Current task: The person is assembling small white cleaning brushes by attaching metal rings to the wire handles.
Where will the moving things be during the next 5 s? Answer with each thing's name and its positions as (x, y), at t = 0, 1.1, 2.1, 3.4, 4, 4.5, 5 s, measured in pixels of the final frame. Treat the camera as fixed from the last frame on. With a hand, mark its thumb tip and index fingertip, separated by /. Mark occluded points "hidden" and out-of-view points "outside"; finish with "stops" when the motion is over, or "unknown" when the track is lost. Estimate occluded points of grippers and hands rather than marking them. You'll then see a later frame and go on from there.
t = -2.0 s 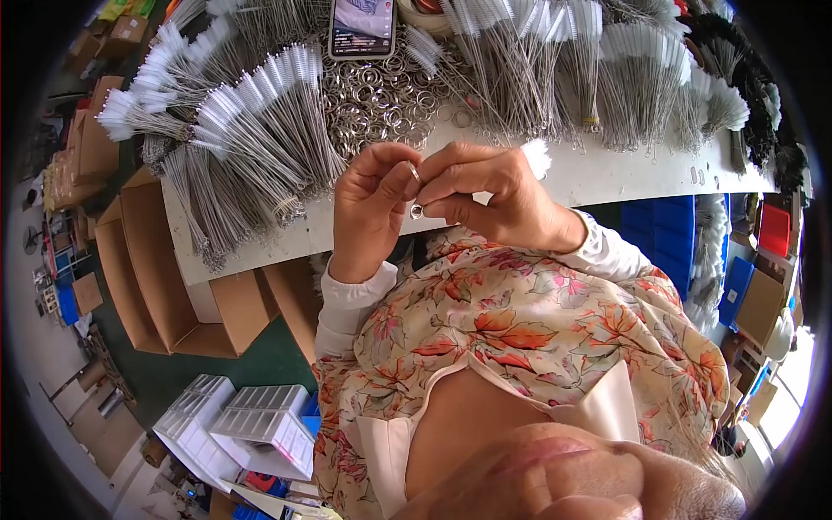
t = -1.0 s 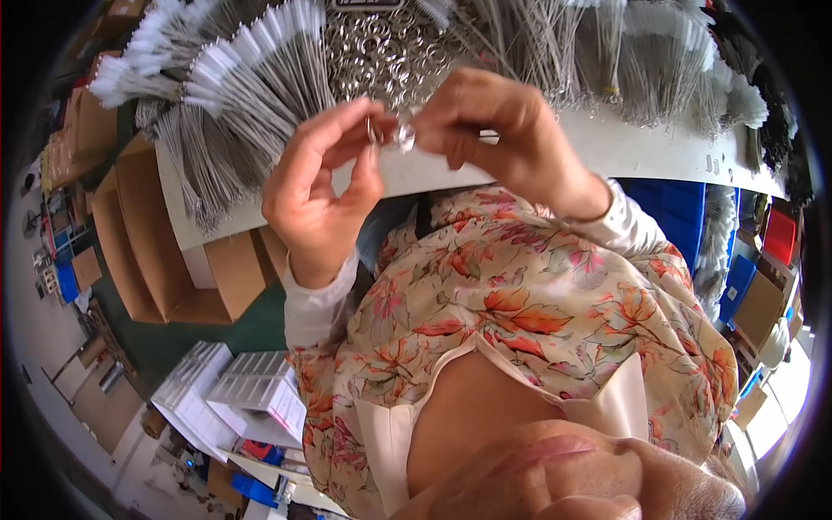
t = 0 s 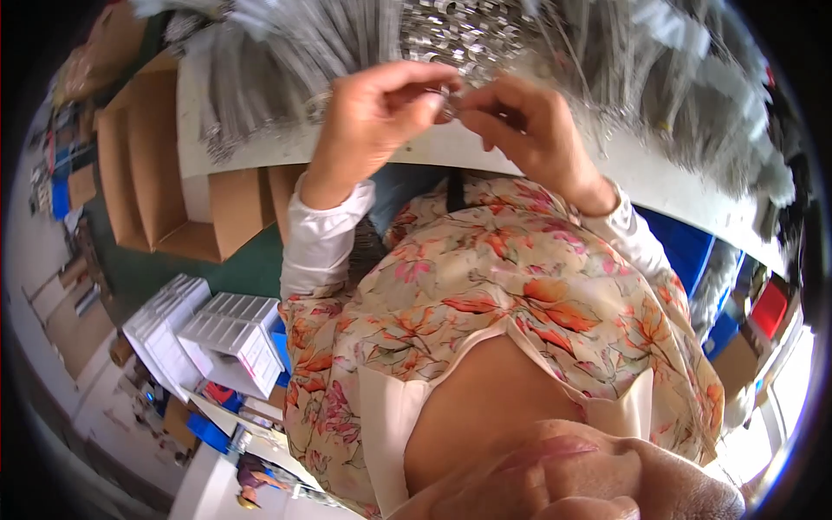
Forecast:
bunch of white wire-handled brushes: (487, 110) (546, 140) stops
metal ring: (445, 96) (469, 136) stops
bunch of white wire-handled brushes: hidden hidden outside (306, 17) (426, 31) (349, 31) (338, 119)
left hand: (443, 100)/(453, 72) (214, 83)/(209, 89) (284, 17)/outside (327, 55)/(347, 46) (462, 81)/(482, 73) (407, 56)/(422, 57) (382, 80)/(374, 61)
right hand: (467, 125)/(460, 117) (569, 29)/(567, 18) (707, 98)/(710, 101) (716, 95)/(713, 95) (727, 43)/(725, 30) (479, 6)/outside outside

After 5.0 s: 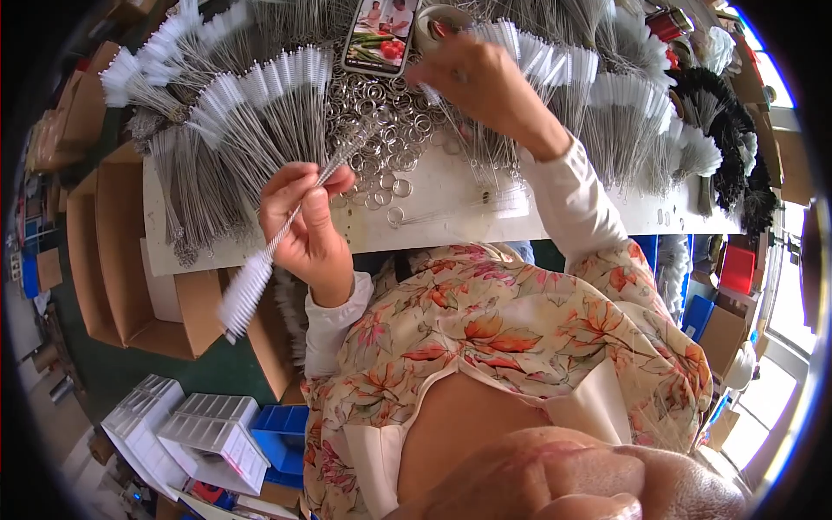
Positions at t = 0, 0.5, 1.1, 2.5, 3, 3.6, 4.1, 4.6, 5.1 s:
bunch of white wire-handled brushes: (471, 205) (471, 205) hidden (475, 208) (409, 183) (406, 177) (407, 182) (372, 218) (268, 361)
metal ring: (395, 217) hidden hidden (402, 198) (406, 160) (413, 148) (399, 150) (375, 179) hidden
bunch of white wire-handled brushes: (283, 227) (488, 142) (508, 240) (497, 212) (449, 166) (437, 159) (431, 161) (390, 209) (272, 346)
left hand: (312, 190)/(304, 174) (430, 184)/(392, 128) (486, 247)/(482, 230) (388, 196)/(400, 180) (392, 177)/(396, 137) (403, 138)/(405, 121) (389, 149)/(389, 139) (338, 172)/(360, 159) (237, 315)/(246, 311)
right hand: (419, 68)/(414, 62) (508, 103)/(485, 116) (487, 239)/(475, 251) (433, 225)/(429, 216) (438, 160)/(421, 165) (435, 154)/(419, 147) (430, 155)/(410, 149) (398, 205)/(385, 187) (402, 248)/(393, 245)

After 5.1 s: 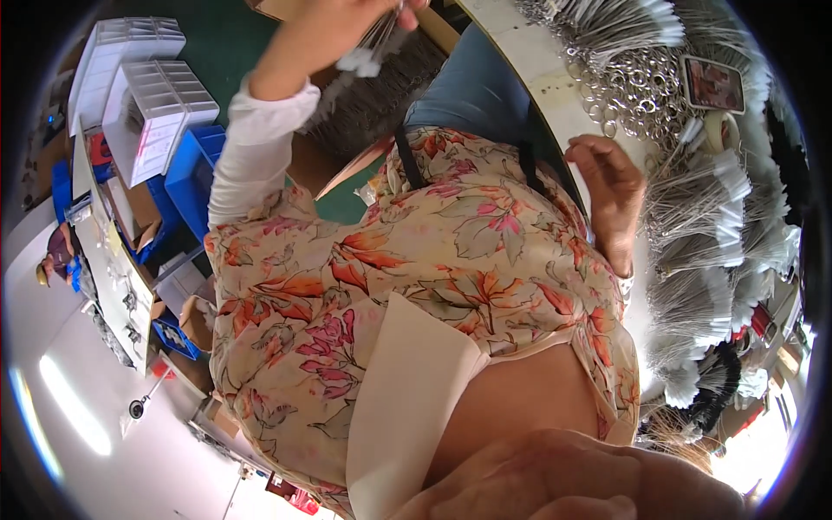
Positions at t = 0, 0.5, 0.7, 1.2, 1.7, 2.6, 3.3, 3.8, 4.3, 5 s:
bunch of white wire-handled brushes: (369, 44) (382, 56) hidden hidden hidden hidden hidden hidden hidden hidden
left hand: outside (432, 79)/(433, 72) (423, 93)/(420, 87) unknown
right hand: (574, 153)/(571, 142) (564, 147)/(561, 141) (564, 139)/(560, 133) (720, 159)/(719, 146) (778, 184)/(769, 180) unknown

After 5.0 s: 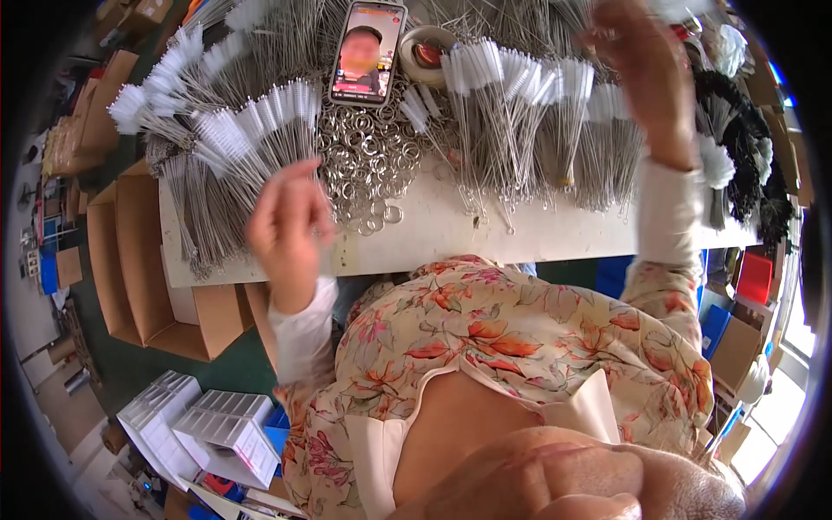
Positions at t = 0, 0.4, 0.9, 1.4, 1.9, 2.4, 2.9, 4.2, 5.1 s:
bunch of white wire-handled brushes: (286, 188) (303, 243) (443, 241) (464, 297) (501, 244) (460, 247) (448, 267) (435, 257) (435, 251)
metal ring: hidden hidden hidden hidden (387, 199) (397, 212) (395, 251) (385, 235) (385, 229)
left hand: (300, 176)/(320, 155) (348, 181)/(343, 179) (381, 305)/(292, 176) (420, 295)/(417, 279) (390, 194)/(386, 188) (385, 215)/(393, 203) (386, 243)/(394, 240) (385, 243)/(376, 215) (380, 235)/(381, 213)
right hand: (656, 19)/(630, 21) (401, 178)/(378, 157) (392, 237)/(387, 232) (443, 297)/(443, 308) (466, 236)/(461, 230) (409, 249)/(404, 234) (408, 285)/(402, 274) (400, 240)/(394, 241) (400, 235)/(399, 236)

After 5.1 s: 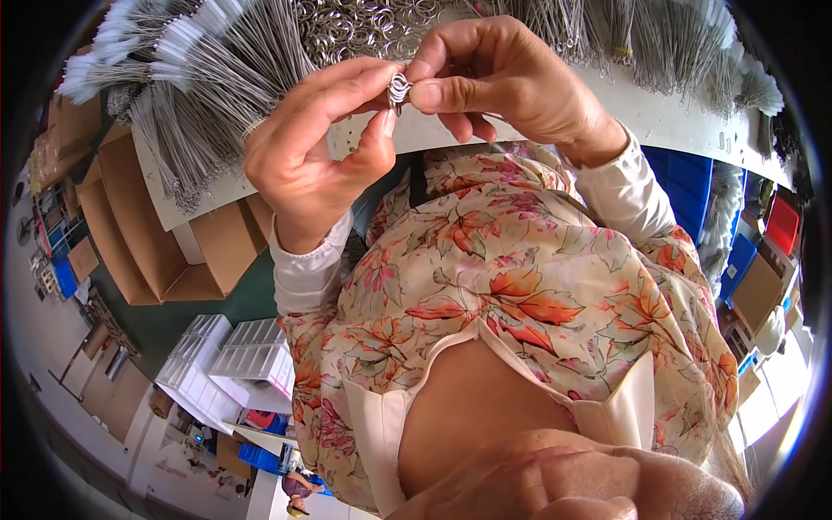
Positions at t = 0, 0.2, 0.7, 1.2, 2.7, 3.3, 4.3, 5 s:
bunch of white wire-handled brushes: (474, 110) (479, 120) (473, 124) (464, 116) (493, 98) stops
metal ring: (393, 94) (398, 94) (383, 100) (387, 104) (404, 122) stops
bunch of white wire-handled brushes: hidden hidden hidden hidden hidden hidden (150, 139) (308, 50)
left hand: (387, 103)/(381, 67) (395, 103)/(386, 67) (383, 108)/(365, 69) (380, 108)/(373, 72) (255, 40)/(240, 51) (232, 20)/(225, 22) (169, 152)/(168, 155) (307, 80)/(304, 59)
right hand: (416, 93)/(415, 99) (417, 90)/(412, 96) (419, 92)/(407, 104) (408, 92)/(403, 106) (440, 97)/(426, 84) outside (702, 35)/(694, 27) (671, 5)/(675, 3)

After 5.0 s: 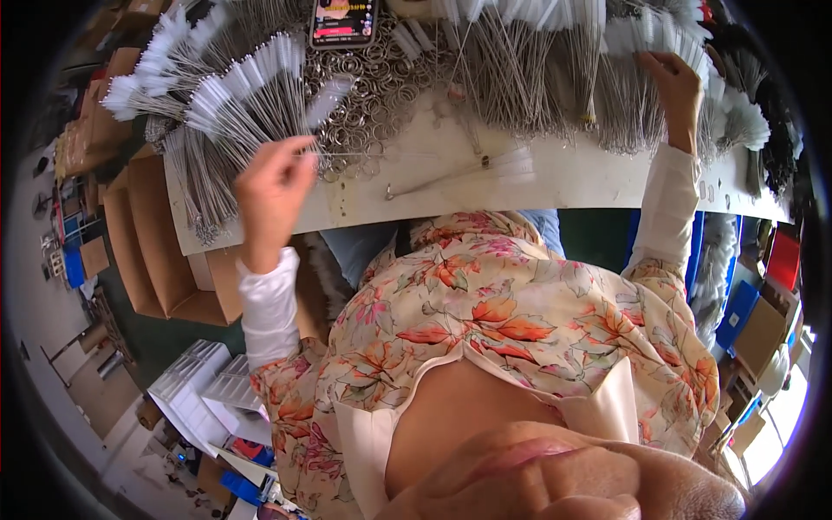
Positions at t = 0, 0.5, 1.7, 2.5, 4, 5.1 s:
bunch of white wire-handled brushes: (309, 130) (367, 149) (227, 124) (208, 156) (240, 164) (407, 154)
left hand: (308, 156)/(306, 138) (351, 163)/(347, 153) (226, 137)/(240, 119) (222, 169)/(239, 150) (276, 176)/(296, 162) (432, 235)/(364, 88)
right hand: (644, 55)/(650, 52) (697, 93)/(700, 87) (664, 77)/(670, 78) (763, 111)/(759, 108) (724, 45)/(724, 31) (391, 168)/(383, 166)

